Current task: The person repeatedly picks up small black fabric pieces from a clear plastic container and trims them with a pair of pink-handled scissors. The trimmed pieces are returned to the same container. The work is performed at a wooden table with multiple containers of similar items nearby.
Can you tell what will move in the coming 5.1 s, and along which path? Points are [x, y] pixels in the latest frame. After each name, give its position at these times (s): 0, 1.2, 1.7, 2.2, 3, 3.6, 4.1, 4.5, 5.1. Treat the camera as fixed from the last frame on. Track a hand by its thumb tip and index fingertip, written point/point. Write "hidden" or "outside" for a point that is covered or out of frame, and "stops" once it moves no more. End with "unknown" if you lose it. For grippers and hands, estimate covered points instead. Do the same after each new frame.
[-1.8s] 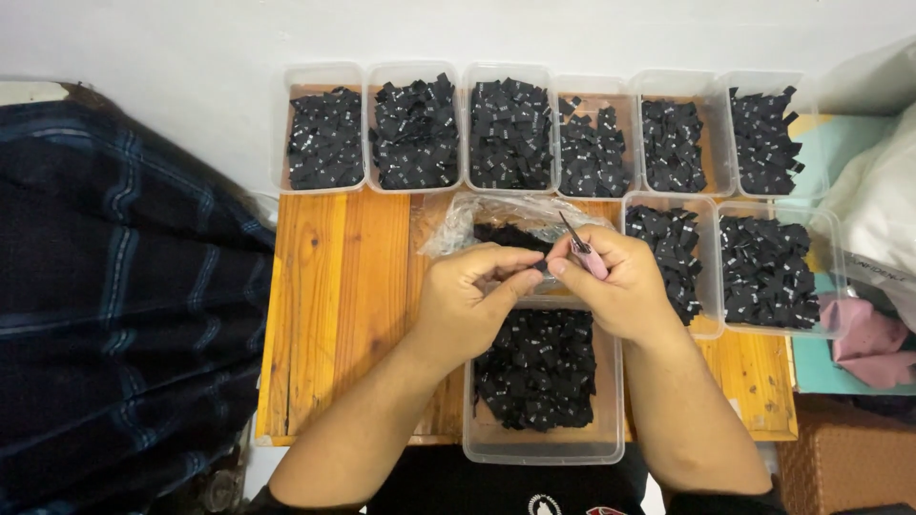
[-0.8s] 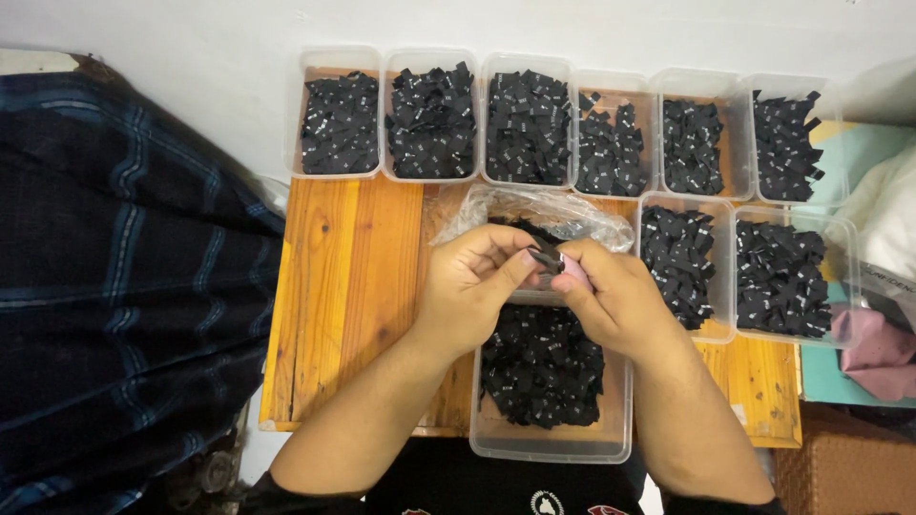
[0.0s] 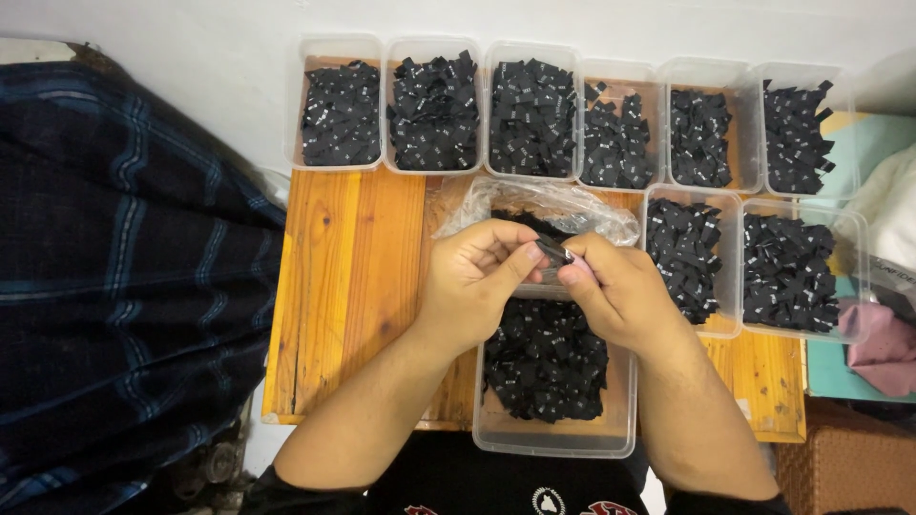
left hand: [536, 245]/[538, 238] [535, 246]/[538, 238] [537, 245]/[539, 237] [538, 247]/[543, 239] [539, 249]/[546, 242] [542, 246]/[547, 247] [544, 244]/[549, 248] [545, 245]/[550, 246] [545, 248]/[546, 257]

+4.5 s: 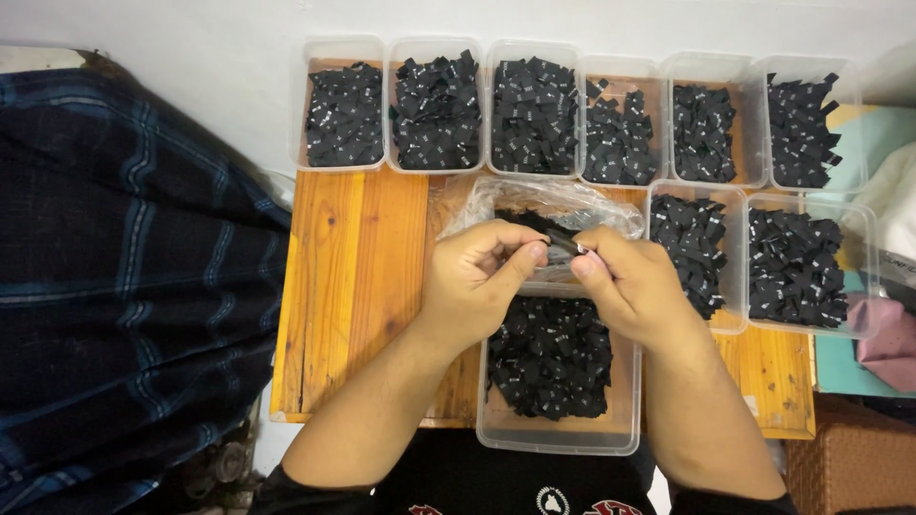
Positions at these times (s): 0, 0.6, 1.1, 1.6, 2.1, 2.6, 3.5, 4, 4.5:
pink-handled thread snips: [582, 249] [575, 254] [581, 249] [595, 244] [606, 244] [606, 247] [851, 160] [837, 167] [597, 225]
left hand: [543, 240]/[548, 241] [543, 244]/[544, 252] [540, 241]/[549, 239] [540, 250]/[550, 219] [520, 252]/[538, 210] [553, 262]/[556, 204] [544, 349]/[558, 365] [600, 325]/[625, 309] [542, 232]/[536, 215]
right hand: [579, 258]/[570, 260] [567, 265]/[565, 262] [580, 257]/[570, 257] [589, 249]/[581, 250] [577, 250]/[584, 239] [569, 251]/[577, 236] [829, 164]/[843, 189] [802, 167]/[810, 140] [558, 243]/[560, 215]

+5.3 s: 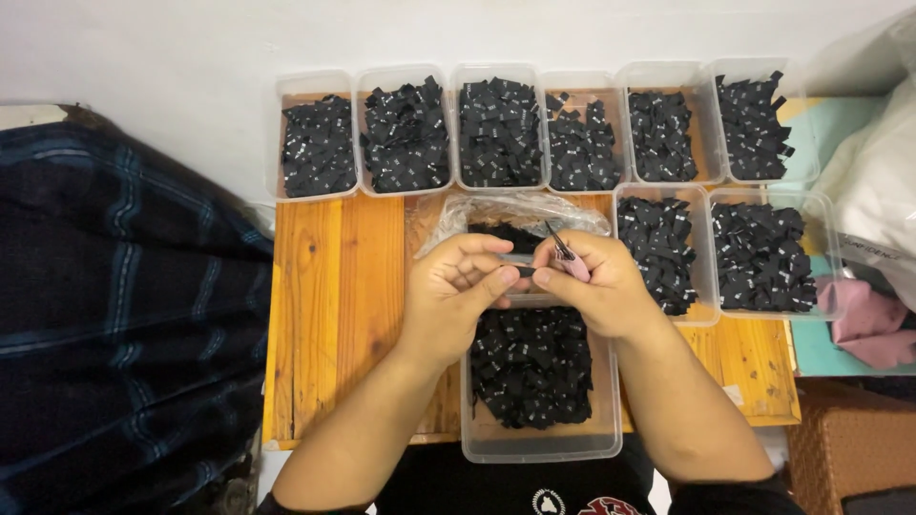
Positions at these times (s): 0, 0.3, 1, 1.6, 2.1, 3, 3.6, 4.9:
pink-handled thread snips: [568, 256] [565, 259] [537, 271] [534, 282] [535, 280] [542, 279] [544, 281] [540, 272]
small black fabric label: [524, 270] [518, 273] [490, 253] [494, 262] [497, 263] [497, 268] [496, 271] [490, 264]
left hand: [515, 269]/[510, 246] [531, 278]/[530, 256] [482, 255]/[483, 240] [487, 264]/[490, 248] [490, 265]/[493, 251] [491, 267]/[493, 250] [489, 270]/[493, 255] [480, 262]/[483, 255]
right hand: [532, 271]/[535, 266] [531, 273]/[534, 268] [524, 282]/[515, 267] [524, 293]/[520, 280] [523, 289]/[517, 279] [531, 289]/[526, 280] [534, 287]/[524, 280] [531, 281]/[526, 274]

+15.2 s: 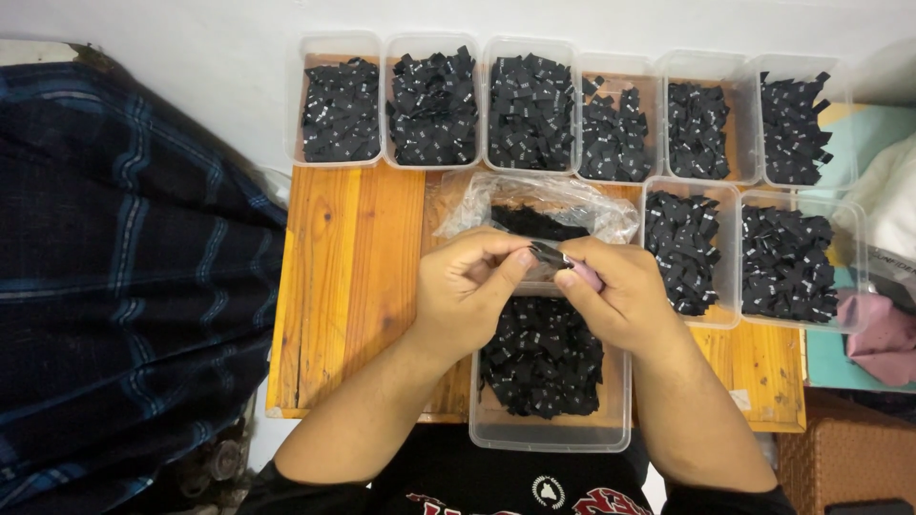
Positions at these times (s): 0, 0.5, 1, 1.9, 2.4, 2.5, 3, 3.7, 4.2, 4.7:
right hand: [557, 266]/[548, 265] [563, 270]/[554, 266] [564, 269]/[554, 267] [560, 272]/[549, 267] [558, 271]/[549, 267] [558, 271]/[550, 267] [558, 270]/[547, 266] [572, 263]/[567, 258] [556, 275]/[552, 263] [555, 275]/[551, 264]

